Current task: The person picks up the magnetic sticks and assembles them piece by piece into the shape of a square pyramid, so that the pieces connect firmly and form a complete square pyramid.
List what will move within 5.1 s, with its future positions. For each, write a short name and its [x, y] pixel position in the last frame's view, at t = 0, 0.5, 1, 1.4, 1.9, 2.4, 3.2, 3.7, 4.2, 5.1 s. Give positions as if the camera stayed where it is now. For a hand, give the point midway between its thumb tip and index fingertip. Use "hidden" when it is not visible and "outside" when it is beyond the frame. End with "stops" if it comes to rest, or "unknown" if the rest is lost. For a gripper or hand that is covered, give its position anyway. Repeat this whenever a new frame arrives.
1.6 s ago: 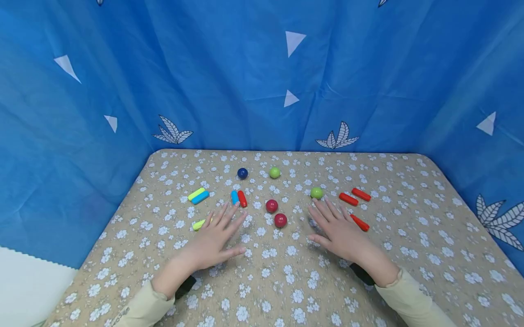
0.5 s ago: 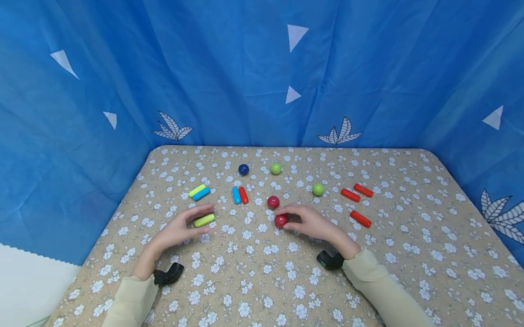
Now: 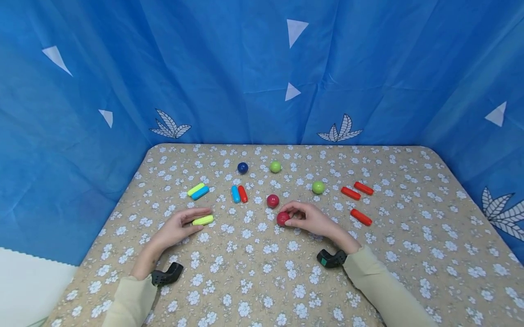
yellow-green magnetic stick: [202, 220] [202, 217] [197, 210] [221, 205] [256, 211] [264, 217] [267, 218] [270, 221] [274, 222] [274, 222]
left hand: [205, 219] [201, 216] [199, 210] [223, 206] [257, 210] [266, 219] [266, 220] [267, 223] [266, 212] [280, 205]

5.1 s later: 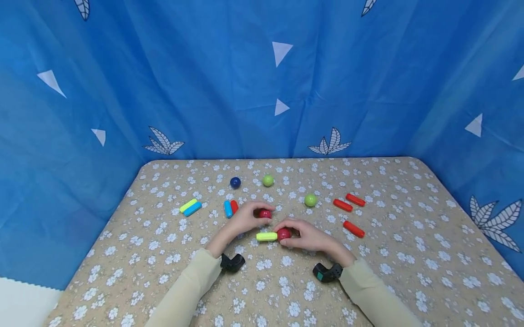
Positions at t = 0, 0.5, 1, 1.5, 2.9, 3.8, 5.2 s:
red magnetic ball: [283, 235] [284, 235] [284, 234] [283, 233] [284, 232] [284, 233] [278, 251]
red magnetic ball: [265, 215] [250, 219] [241, 230] [244, 234] [249, 233] [251, 224] [274, 218]
left hand: [273, 217] [257, 220] [246, 231] [246, 237] [249, 234] [251, 225] [274, 217]
right hand: [276, 239] [276, 238] [277, 238] [277, 237] [279, 233] [287, 232] [286, 239]

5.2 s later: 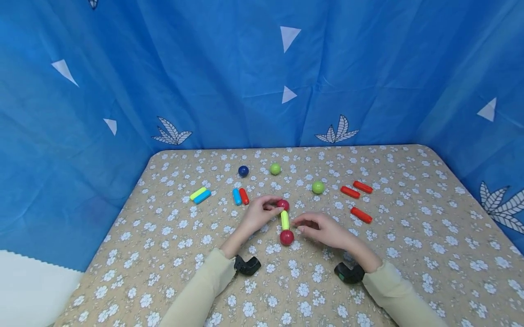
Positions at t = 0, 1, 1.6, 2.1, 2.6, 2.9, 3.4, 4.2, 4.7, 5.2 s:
light blue magnetic stick: [237, 196] [237, 196] [236, 198] [232, 204] [236, 206] [247, 207] [261, 208] [264, 210] stops
left hand: [282, 205] [236, 190] [239, 198] [232, 204] [235, 207] [246, 209] [261, 210] [264, 211] [265, 210] [243, 178]
right hand: [295, 226] [280, 205] [281, 205] [282, 206] [282, 206] [281, 207] [280, 207] [277, 207] stops

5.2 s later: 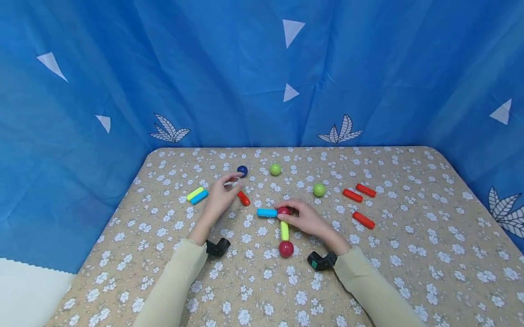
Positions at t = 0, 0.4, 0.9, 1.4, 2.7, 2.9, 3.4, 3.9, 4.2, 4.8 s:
dark blue magnetic ball: [242, 171] [242, 171] [242, 171] [240, 169] [235, 175] [236, 186] [244, 211] [249, 212] stops
left hand: [242, 180] [244, 167] [246, 169] [272, 165] [240, 172] [240, 185] [248, 212] [252, 213] stops

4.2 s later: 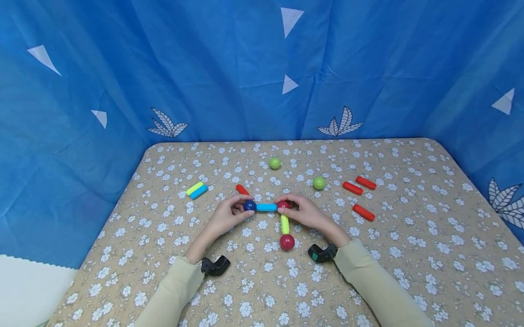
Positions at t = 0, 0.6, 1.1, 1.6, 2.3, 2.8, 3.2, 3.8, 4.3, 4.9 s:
red magnetic ball: [287, 242] [287, 242] [287, 242] [287, 242] [287, 242] [287, 242] [287, 242] [287, 239] [281, 242] [265, 233]
red magnetic ball: [283, 207] [284, 207] [284, 208] [284, 208] [284, 208] [284, 207] [284, 207] [286, 205] [292, 210] [295, 218]
light blue magnetic stick: [267, 207] [267, 207] [267, 207] [267, 207] [267, 207] [267, 207] [267, 207] [270, 205] [277, 205] [287, 204]
dark blue magnetic ball: [250, 207] [250, 207] [251, 209] [251, 209] [251, 209] [251, 209] [251, 209] [253, 203] [262, 198] [280, 191]
red magnetic stick: [242, 191] [242, 191] [242, 191] [242, 191] [238, 196] stops
left hand: [252, 207] [251, 209] [249, 208] [244, 194] [243, 199] [241, 199] [243, 199] [253, 204] [254, 201] [245, 206]
right hand: [276, 207] [276, 207] [275, 207] [276, 208] [276, 207] [276, 207] [277, 206] [280, 204] [288, 209] [294, 218]

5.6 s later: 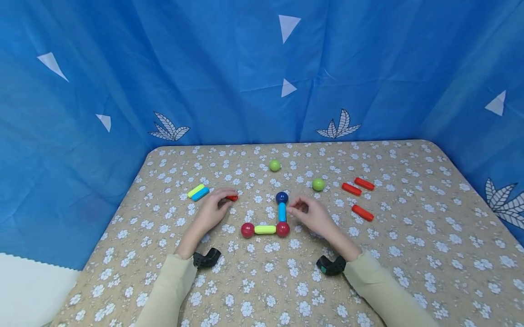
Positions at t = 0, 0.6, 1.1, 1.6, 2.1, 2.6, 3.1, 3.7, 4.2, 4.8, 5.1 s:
red magnetic stick: [232, 198] [229, 197] [228, 199] [255, 198] [261, 199] [266, 201] stops
left hand: [233, 200] [230, 198] [230, 200] [257, 200] [265, 201] [270, 202] [269, 203] [269, 203] [259, 167] [281, 168] [275, 171]
right hand: [288, 211] [280, 197] [281, 200] stops

